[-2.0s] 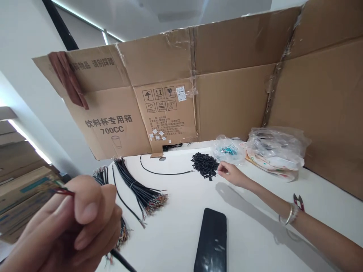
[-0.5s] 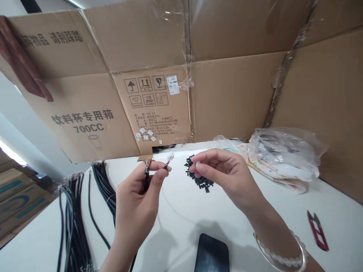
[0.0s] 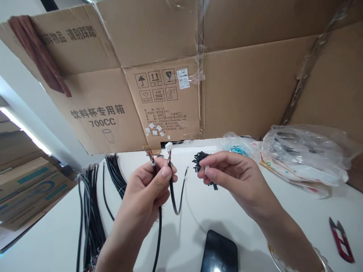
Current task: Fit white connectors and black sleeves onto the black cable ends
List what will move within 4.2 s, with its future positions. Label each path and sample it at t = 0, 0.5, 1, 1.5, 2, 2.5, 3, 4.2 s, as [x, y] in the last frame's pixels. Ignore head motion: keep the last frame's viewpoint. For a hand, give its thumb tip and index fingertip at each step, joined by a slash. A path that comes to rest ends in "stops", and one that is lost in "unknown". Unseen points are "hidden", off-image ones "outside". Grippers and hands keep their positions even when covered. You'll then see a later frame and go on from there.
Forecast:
thin black cable with white connectors: [176, 213] [187, 213] [196, 210] [199, 221] [193, 226] [189, 236] [188, 255] [188, 248]
thick black cable with stripped ends: [159, 230] [180, 231] [189, 231] [192, 230] [194, 229] [196, 235] [202, 237] [206, 244]
left hand: [173, 166]/[169, 176] [202, 174]/[190, 183] [211, 177]/[200, 186] [217, 183]/[208, 192] [213, 177]/[207, 197] [209, 177]/[204, 197] [198, 182]/[196, 198] [199, 178]/[198, 188]
right hand: [203, 174]/[202, 168] [202, 174]/[212, 169] [207, 163]/[209, 162] [214, 163]/[209, 164] [210, 173]/[218, 168] [208, 166]/[210, 167] [209, 176]/[208, 167] [204, 173]/[204, 172]

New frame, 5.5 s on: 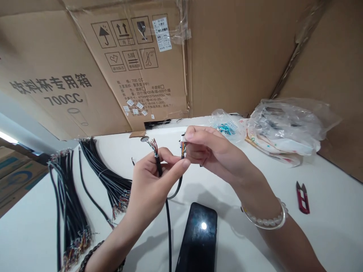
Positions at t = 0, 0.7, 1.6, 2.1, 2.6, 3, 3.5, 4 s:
thin black cable with white connectors: [173, 195] [182, 195] [188, 157] [191, 157] [180, 181] [165, 196] stops
thick black cable with stripped ends: [169, 227] [166, 224] [161, 223] [161, 224] [162, 224] [160, 218] [160, 215] [160, 220]
small white connector: hidden hidden hidden hidden hidden [202, 129] [196, 130] [241, 101]
left hand: [187, 160]/[174, 170] [199, 169]/[203, 177] [190, 160]/[188, 163] [189, 161]/[190, 164] [187, 159]/[192, 171] [176, 147]/[176, 159] [171, 142]/[171, 154] [176, 145]/[175, 156]
right hand: [181, 136]/[197, 149] [206, 148]/[200, 156] [193, 149]/[193, 146] [199, 151]/[199, 147] [199, 130]/[209, 145] [205, 125]/[195, 123] [201, 131]/[190, 123] [246, 105]/[243, 92]

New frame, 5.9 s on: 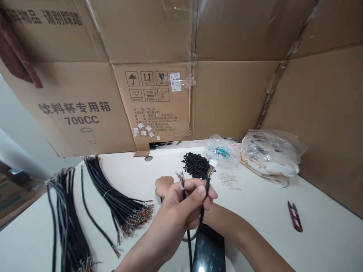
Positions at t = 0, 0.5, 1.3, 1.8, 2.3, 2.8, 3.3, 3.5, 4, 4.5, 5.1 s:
thin black cable with white connectors: [193, 237] [173, 174] [171, 193] [173, 193] [178, 205] [190, 199] stops
thick black cable with stripped ends: [189, 246] [154, 220] [163, 218] [175, 224] [175, 221] [165, 227] [177, 239] [184, 224] [180, 226] stops
left hand: [212, 184]/[214, 198] [114, 140]/[116, 144] [149, 143]/[153, 147] [185, 163]/[176, 166] [175, 155]/[160, 165] [117, 145]/[147, 158] [143, 149]/[159, 153] [143, 145]/[156, 147] [51, 233]/[52, 237] [86, 253]/outside [76, 262]/outside

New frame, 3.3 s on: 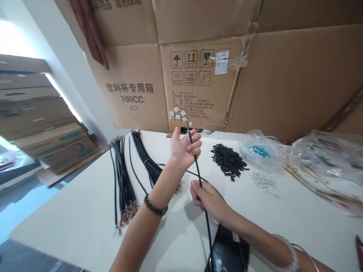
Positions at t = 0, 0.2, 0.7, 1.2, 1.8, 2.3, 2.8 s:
thick black cable with stripped ends: [206, 212] [208, 203] [203, 203] stops
thick black cable with stripped ends: hidden hidden hidden hidden hidden [125, 183] [87, 135]
left hand: [181, 128]/[196, 133] [179, 124]/[190, 129] [113, 175]/[113, 177] [131, 195]/[123, 204] [125, 199]/[119, 208] [125, 195]/[120, 199] [129, 194]/[122, 199]
right hand: [190, 179]/[194, 196] [193, 157]/[197, 170] [198, 170]/[200, 165] [160, 208]/[162, 208] [126, 204]/[131, 200] [126, 192]/[134, 192] [103, 130]/[105, 137]

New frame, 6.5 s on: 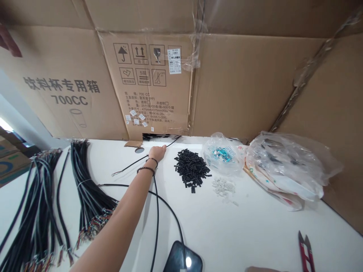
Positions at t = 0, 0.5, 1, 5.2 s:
thick black cable with stripped ends: hidden [145, 157] [99, 134] hidden

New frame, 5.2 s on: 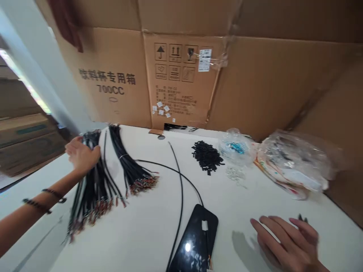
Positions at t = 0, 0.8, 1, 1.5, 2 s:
right hand: [256, 227]/[253, 225] [252, 209]/[247, 209] [237, 230]/[225, 229] [222, 270]/[212, 251] outside/[228, 262]

